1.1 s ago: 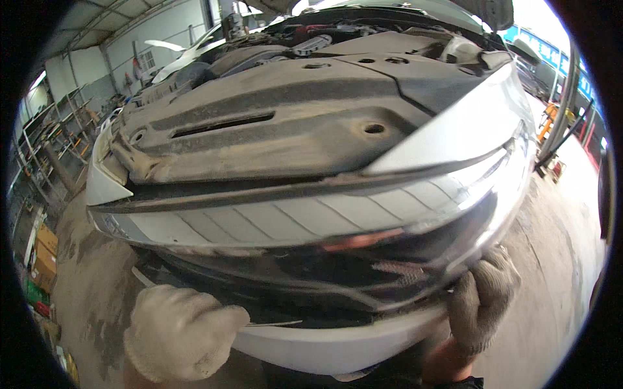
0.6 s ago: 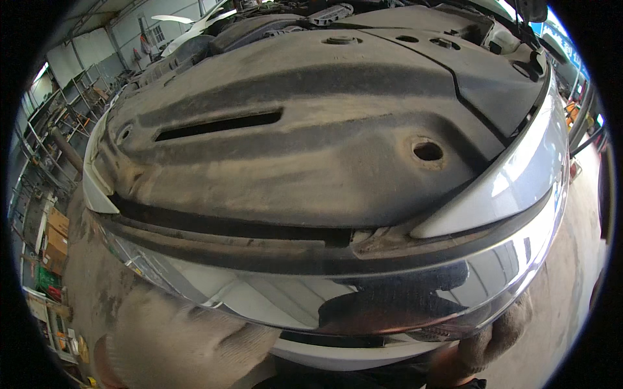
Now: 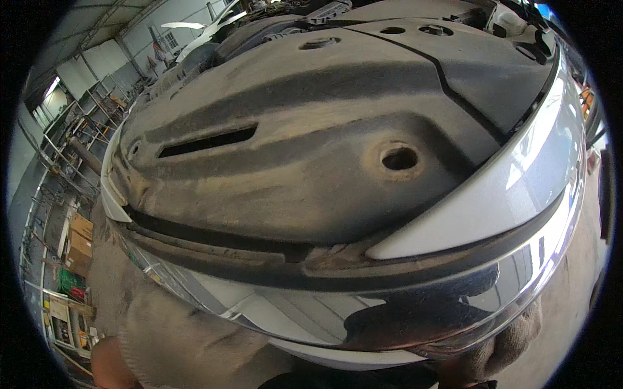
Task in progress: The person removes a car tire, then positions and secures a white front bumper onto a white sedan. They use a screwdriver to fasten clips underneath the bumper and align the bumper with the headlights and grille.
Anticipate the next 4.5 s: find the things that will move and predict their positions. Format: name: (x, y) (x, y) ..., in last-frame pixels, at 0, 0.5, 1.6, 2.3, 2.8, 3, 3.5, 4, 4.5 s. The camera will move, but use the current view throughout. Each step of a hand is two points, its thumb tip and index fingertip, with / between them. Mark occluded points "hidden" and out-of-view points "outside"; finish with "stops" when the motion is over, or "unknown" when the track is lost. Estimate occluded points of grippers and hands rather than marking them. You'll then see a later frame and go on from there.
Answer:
white front bumper: (341, 359) (368, 359) (371, 364) (366, 367) (371, 370) (375, 367) (391, 374) (403, 387) (335, 384)
blue-handled screwdriver: hidden hidden (311, 354) (294, 335) (296, 343) hidden hidden hidden hidden
left hand: (254, 341)/(263, 317) (293, 344)/(299, 319) (337, 365)/(322, 338) (335, 338)/(313, 306) (326, 336)/(308, 312) (349, 330)/(334, 310) (357, 342)/(347, 341) (371, 367)/(359, 368) (381, 353)/(369, 354)
right hand: (480, 299)/(487, 291) (482, 304)/(488, 310) (483, 310)/(493, 313) (478, 308)/(486, 312) (481, 307)/(495, 318) (482, 309)/(497, 318) (482, 302)/(495, 311) (485, 298)/(494, 311) (497, 283)/(496, 290)

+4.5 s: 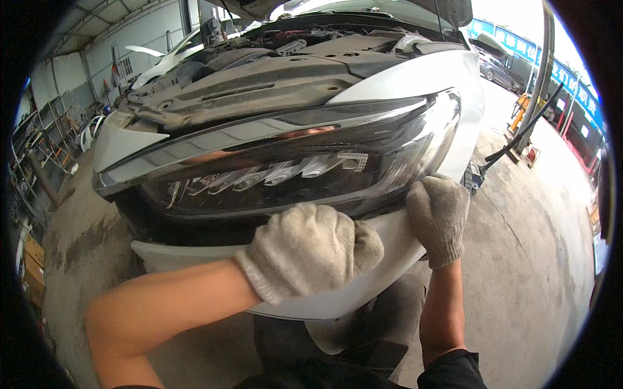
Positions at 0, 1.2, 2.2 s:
white front bumper: (316, 301) (285, 274) (270, 286)
left hand: (344, 231)/(335, 228) (233, 224)/(227, 215) (177, 218)/(182, 212)
right hand: (414, 186)/(420, 200) (430, 176)/(441, 188) (421, 198)/(427, 211)

